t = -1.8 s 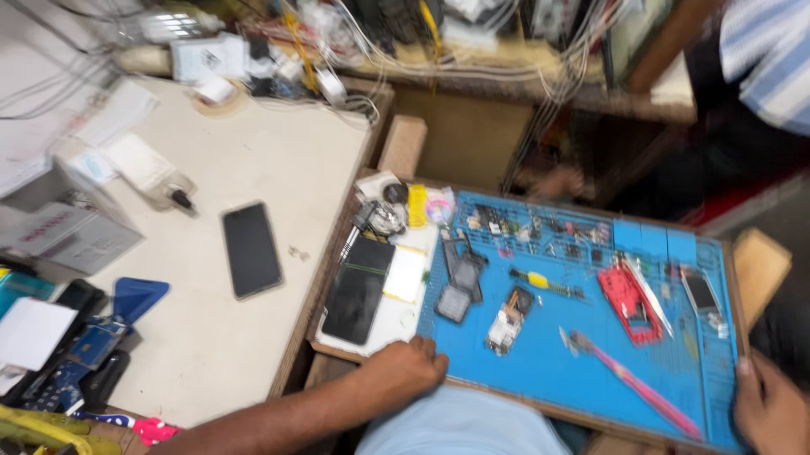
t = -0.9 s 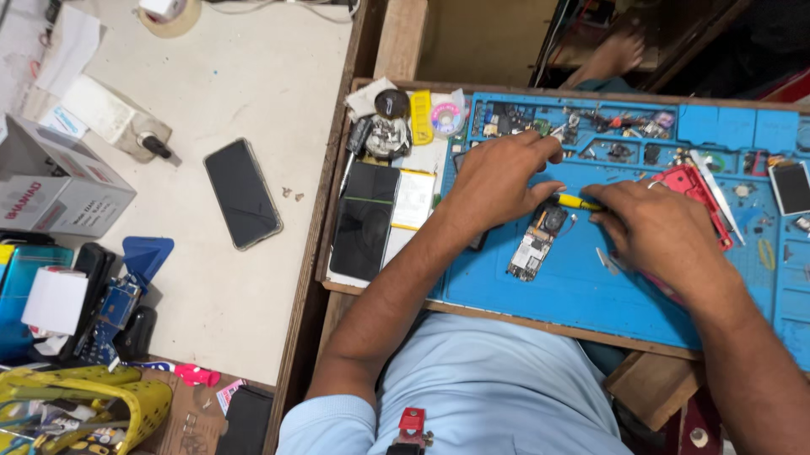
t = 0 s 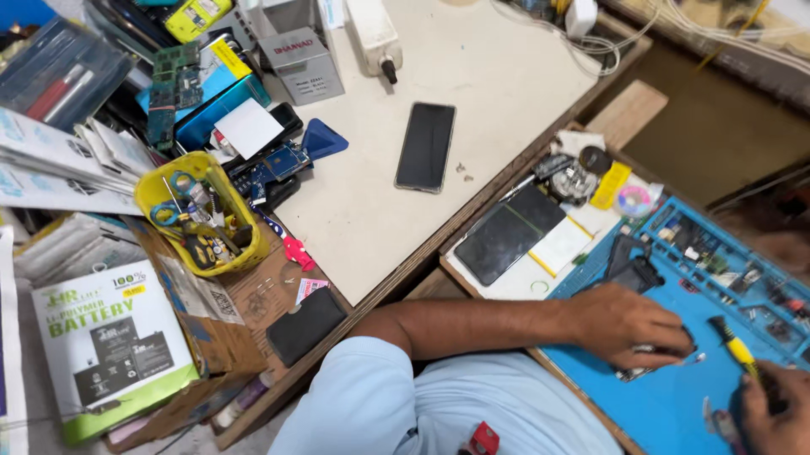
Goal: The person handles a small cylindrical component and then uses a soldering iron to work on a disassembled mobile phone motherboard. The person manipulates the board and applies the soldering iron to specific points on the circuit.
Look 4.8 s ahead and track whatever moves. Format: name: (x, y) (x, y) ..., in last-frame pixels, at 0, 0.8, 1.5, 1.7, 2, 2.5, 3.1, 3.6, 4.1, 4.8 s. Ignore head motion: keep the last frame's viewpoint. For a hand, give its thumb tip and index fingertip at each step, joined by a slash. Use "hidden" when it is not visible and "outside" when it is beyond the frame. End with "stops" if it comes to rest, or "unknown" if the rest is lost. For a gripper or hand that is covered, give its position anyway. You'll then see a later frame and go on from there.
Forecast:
yellow and black screwdriver: (740, 353) (727, 351) (725, 340) (728, 345) (733, 345) (732, 346) (751, 351) (788, 368) (802, 362) (771, 350)
small metal blade: (707, 412) (707, 412) (707, 412) (707, 412) (707, 412) (707, 412) (707, 412) (707, 412) (707, 412) (736, 422)
left hand: (670, 366)/(676, 353) (476, 44)/(480, 4) (401, 77)/(397, 68) (501, 128)/(510, 106) (591, 281)/(603, 277) (573, 403)/(577, 401) (604, 345)/(629, 332) (624, 333)/(661, 311) (630, 341)/(645, 321) (619, 352)/(632, 333)
right hand: (740, 371)/(754, 365) (717, 362)/(741, 346) (725, 364)/(744, 350) (727, 369)/(746, 357) (731, 368)/(750, 355) (736, 370)/(754, 358) (755, 377)/(777, 359) (785, 393)/outside outside (742, 438)/(769, 434)

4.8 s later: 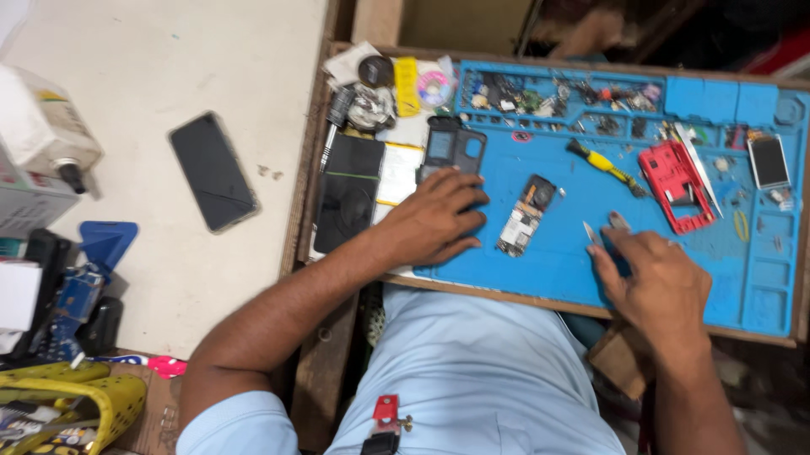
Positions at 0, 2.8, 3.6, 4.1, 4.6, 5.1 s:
small grey cylindrical wire spool: hidden outside outside (585, 138) (602, 201) (608, 192)
small metal blade: (592, 235) hidden (558, 242) hidden hidden hidden
left hand: (477, 249)/(477, 225) outside (484, 22)/(483, 1) (562, 178)/(556, 132) (573, 208)/(577, 170) (575, 210)/(581, 171)
right hand: (596, 251)/(610, 235) (550, 226)/(549, 221) (569, 265)/(568, 257) (636, 220)/(631, 211) (605, 213)/(628, 199) (640, 198)/(653, 191)

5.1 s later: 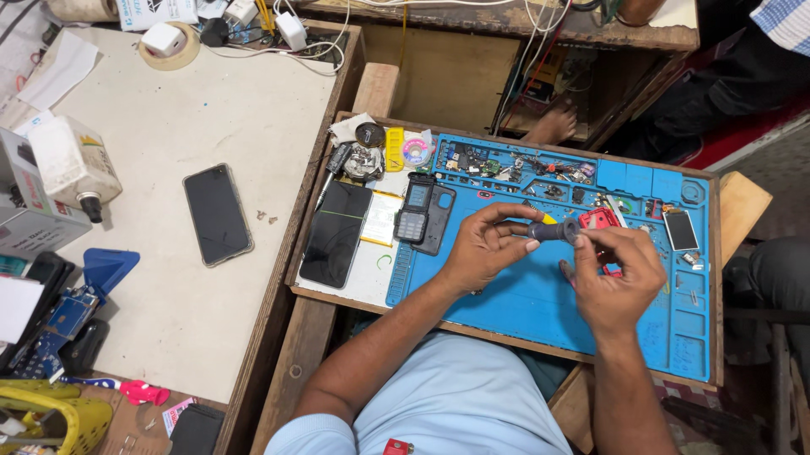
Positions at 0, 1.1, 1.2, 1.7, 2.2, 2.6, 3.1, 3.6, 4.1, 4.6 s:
small grey cylindrical wire spool: (554, 231) (542, 252) (538, 246) (532, 229) (536, 248) (527, 243) (512, 224) (521, 209) (530, 217) (539, 234)
left hand: (531, 247)/(534, 215) (544, 264)/(552, 243) (541, 256)/(547, 237) (526, 232)/(536, 224) (532, 248)/(540, 241) (529, 247)/(538, 233) (528, 237)/(531, 208) (526, 227)/(526, 194) (534, 235)/(535, 203) (548, 252)/(553, 219)
right hand: (578, 236)/(586, 230) (606, 239)/(611, 242) (612, 240)/(615, 243) (633, 239)/(634, 243) (612, 241)/(619, 239) (647, 241)/(644, 247) (624, 251)/(635, 250) (586, 262)/(593, 262) (592, 246)/(598, 243) (577, 247)/(587, 242)

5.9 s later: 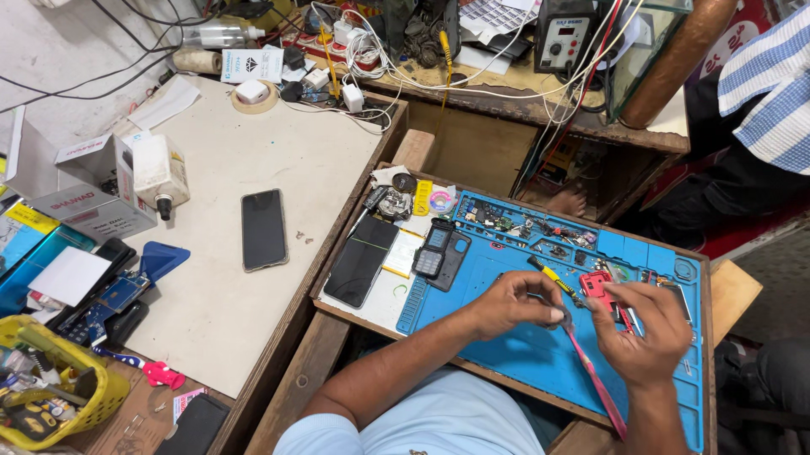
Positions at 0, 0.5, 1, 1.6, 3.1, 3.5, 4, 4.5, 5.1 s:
small grey cylindrical wire spool: (552, 315) (553, 324) (542, 323) (538, 335) (532, 309) (540, 303) (533, 296) (523, 295) (529, 300)
left hand: (556, 316)/(556, 307) (551, 320)/(557, 313) (545, 323)/(545, 317) (542, 337)/(539, 333) (542, 326)/(546, 315) (545, 309)/(550, 299) (541, 305)/(546, 295) (534, 302)/(536, 293) (534, 314)/(540, 302)
right hand: (595, 301)/(610, 291) (570, 325)/(560, 307) (566, 327)/(554, 315) (558, 337)/(546, 317) (558, 319)/(566, 310) (562, 309)/(564, 297) (552, 310)/(556, 297) (532, 314)/(544, 288) (560, 312)/(558, 314)

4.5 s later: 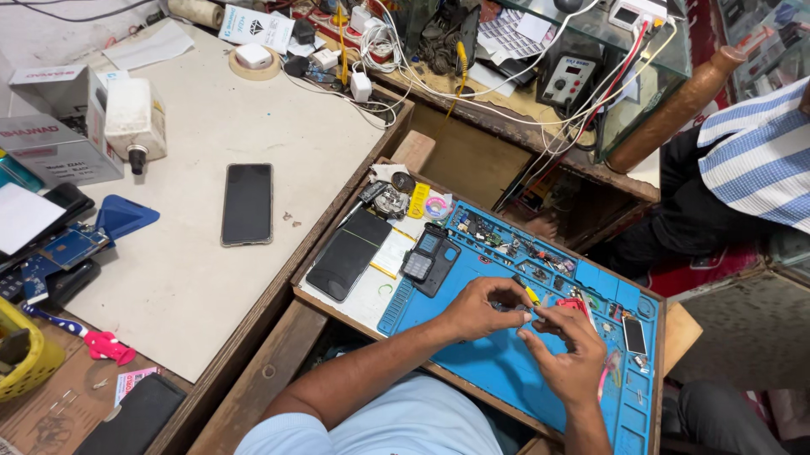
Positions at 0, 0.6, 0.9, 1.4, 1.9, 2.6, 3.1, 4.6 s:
small grey cylindrical wire spool: (516, 310) (524, 317) (530, 321) (508, 314) (504, 318) (512, 316) (520, 323) (517, 336)
small metal blade: hidden hidden hidden hidden hidden hidden (545, 314) (529, 325)
left hand: (526, 318)/(528, 309) (527, 331)/(536, 320) (533, 332)/(540, 323) (527, 328)/(532, 323) (518, 326)/(523, 317) (498, 310)/(504, 302) (505, 336)/(518, 323) (522, 346)/(527, 331)
right hand: (522, 330)/(538, 306) (546, 331)/(542, 332) (554, 334)/(549, 332) (545, 335)/(551, 328) (529, 327)/(533, 312) (530, 341)/(537, 326) (542, 338)/(541, 329) (531, 342)/(542, 331)

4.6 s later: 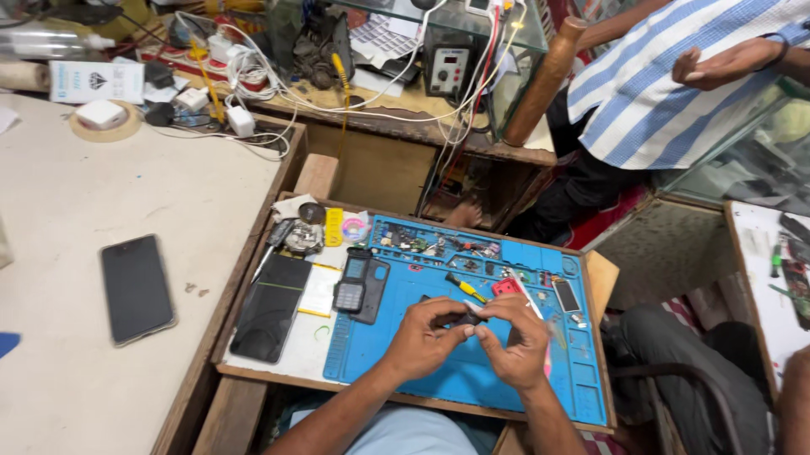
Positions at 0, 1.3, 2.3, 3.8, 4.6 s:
small grey cylindrical wire spool: (464, 320) (486, 311) (495, 300) (462, 286) (478, 291)
small metal blade: (472, 307) hidden (513, 266) (491, 273) hidden
left hand: (472, 328)/(473, 311) (489, 322)/(493, 298) (492, 321)/(494, 290) (447, 300)/(449, 281) (468, 301)/(472, 279)
right hand: (478, 323)/(485, 310) (505, 312)/(505, 284) (515, 297)/(521, 275) (481, 316)/(493, 290) (486, 317)/(507, 303)

